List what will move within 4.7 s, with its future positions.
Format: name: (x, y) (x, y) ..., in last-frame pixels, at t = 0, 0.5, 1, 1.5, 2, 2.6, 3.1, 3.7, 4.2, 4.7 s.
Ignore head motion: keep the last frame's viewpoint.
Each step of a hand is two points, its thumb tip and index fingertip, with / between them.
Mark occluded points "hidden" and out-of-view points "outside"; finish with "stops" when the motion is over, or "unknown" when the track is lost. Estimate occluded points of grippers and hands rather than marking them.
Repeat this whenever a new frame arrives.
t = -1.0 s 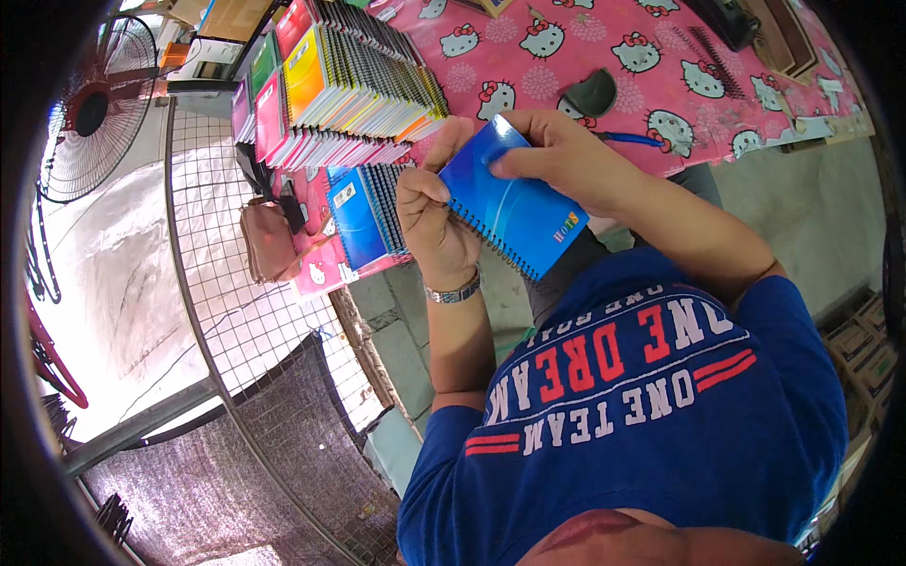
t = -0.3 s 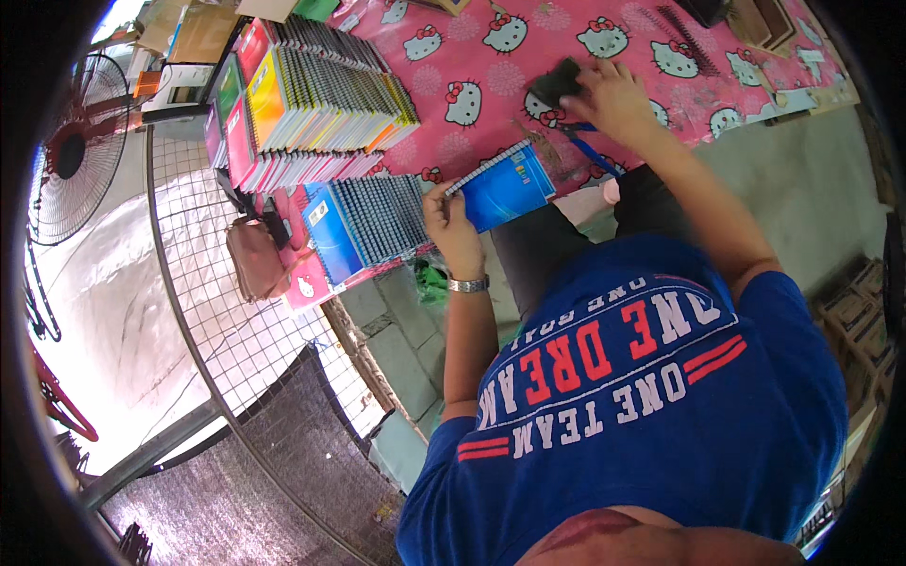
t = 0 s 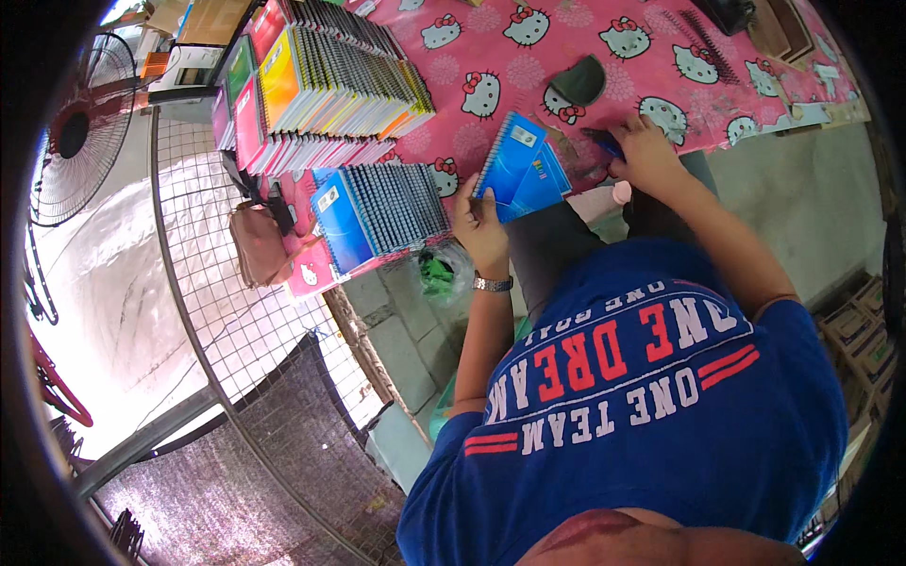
blue spiral notebook: (510, 158) (514, 158) (512, 152) (510, 146) (534, 142) (534, 140) (523, 214) (542, 202) (582, 172) (584, 169)
blue-handled pliers: (603, 140) (510, 203) (508, 195) (519, 196) (535, 194) (668, 90) stops
dark green rubber pad: (578, 81) (578, 81) (578, 81) (578, 81) (578, 81) (578, 81) (575, 86) (539, 175) (588, 149) (590, 143)
left hand: (490, 192)/(473, 178) (488, 191)/(496, 187) (486, 194)/(500, 204) (493, 194)/(503, 191) (513, 193)/(520, 188) (573, 194)/(561, 167) (498, 220)/(497, 211) (517, 201)/(516, 194) (549, 153)/(541, 136) (543, 141)/(535, 114)
right hand: (615, 160)/(615, 127) (537, 212)/(524, 183) (533, 193)/(521, 176) (533, 194)/(524, 174) (545, 194)/(536, 172) (556, 156)/(559, 142) (568, 97)/(578, 69) (558, 186)/(540, 164) (607, 168)/(572, 143) (614, 159)/(578, 128)

